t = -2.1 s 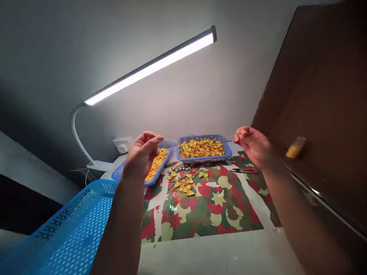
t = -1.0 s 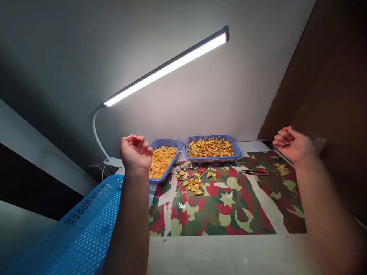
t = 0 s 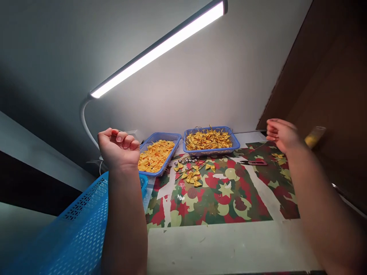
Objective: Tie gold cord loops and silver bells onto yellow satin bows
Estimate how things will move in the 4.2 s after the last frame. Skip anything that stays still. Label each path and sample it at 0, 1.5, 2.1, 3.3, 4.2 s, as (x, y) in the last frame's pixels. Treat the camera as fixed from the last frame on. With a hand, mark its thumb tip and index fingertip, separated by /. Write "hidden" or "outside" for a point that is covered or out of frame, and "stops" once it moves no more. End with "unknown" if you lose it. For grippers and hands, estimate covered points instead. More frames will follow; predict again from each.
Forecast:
thin gold cord: (192, 128) (201, 151) (221, 148) (230, 143) (217, 150)
left hand: (117, 130)/(115, 136) (166, 157)/(160, 151) (224, 152)/(220, 160) (223, 147)/(221, 157) (216, 150)/(209, 162)
right hand: (262, 123)/(269, 125) (219, 154)/(225, 157) (224, 152)/(224, 154) (242, 131)/(243, 124) (225, 144)/(229, 158)

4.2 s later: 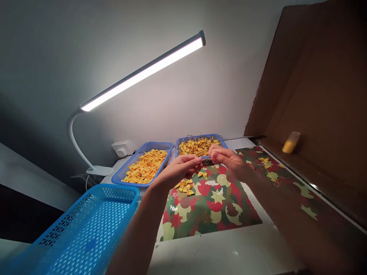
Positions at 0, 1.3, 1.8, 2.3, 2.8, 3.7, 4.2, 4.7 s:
thin gold cord: (205, 158) (202, 142) (188, 145) (202, 137) (197, 160) (184, 138) (141, 149) (182, 137)
left hand: (204, 159)/(199, 171) (54, 141)/(95, 157) outside/(48, 113) (158, 151)/(167, 139) (194, 164)/(209, 165) (130, 139)/(125, 153) unknown

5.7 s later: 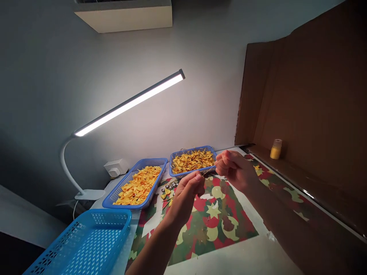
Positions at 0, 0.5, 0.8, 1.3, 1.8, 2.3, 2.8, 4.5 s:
thin gold cord: (209, 170) (205, 170) (200, 173) (204, 180) (202, 178) (204, 176) (199, 187) (85, 154)
left hand: (201, 174)/(196, 190) (194, 174)/(185, 194) (185, 173)/(177, 193) (187, 171)/(175, 195) (183, 169)/(174, 192) (203, 186)/(195, 202) (193, 183)/(178, 198) (32, 100)/(21, 111)
right hand: (225, 150)/(238, 167) (228, 152)/(231, 174) (225, 158)/(233, 181) (225, 161)/(233, 185) (231, 162)/(240, 187) (214, 172)/(209, 175) (206, 181)/(219, 192) unknown

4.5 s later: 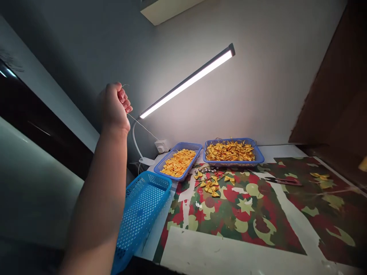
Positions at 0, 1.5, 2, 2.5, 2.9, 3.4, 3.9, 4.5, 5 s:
thin gold cord: (146, 130) (362, 187) outside hidden outside (364, 131) (289, 129) (220, 127) (217, 161)

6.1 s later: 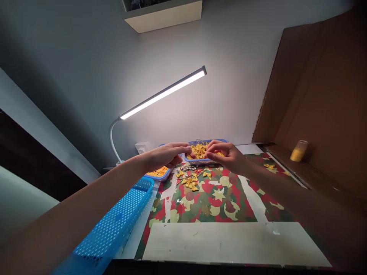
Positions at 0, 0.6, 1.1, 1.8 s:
thin gold cord: (198, 154) (197, 158) (201, 165) (191, 162)
left hand: (192, 149)/(193, 158) (195, 153)/(200, 157) (190, 154)/(197, 156) (192, 158)/(194, 158)
right hand: (205, 154)/(206, 160) (204, 163)/(205, 150) (213, 182)/(211, 176) (191, 181)/(187, 166)

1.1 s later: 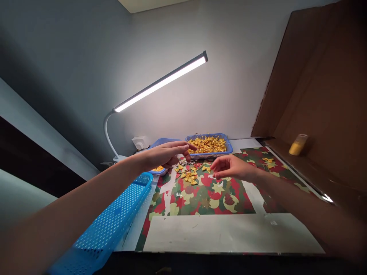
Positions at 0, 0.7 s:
thin gold cord: (201, 159) (190, 156)
right hand: (214, 176)/(211, 170) (191, 176)/(186, 161)

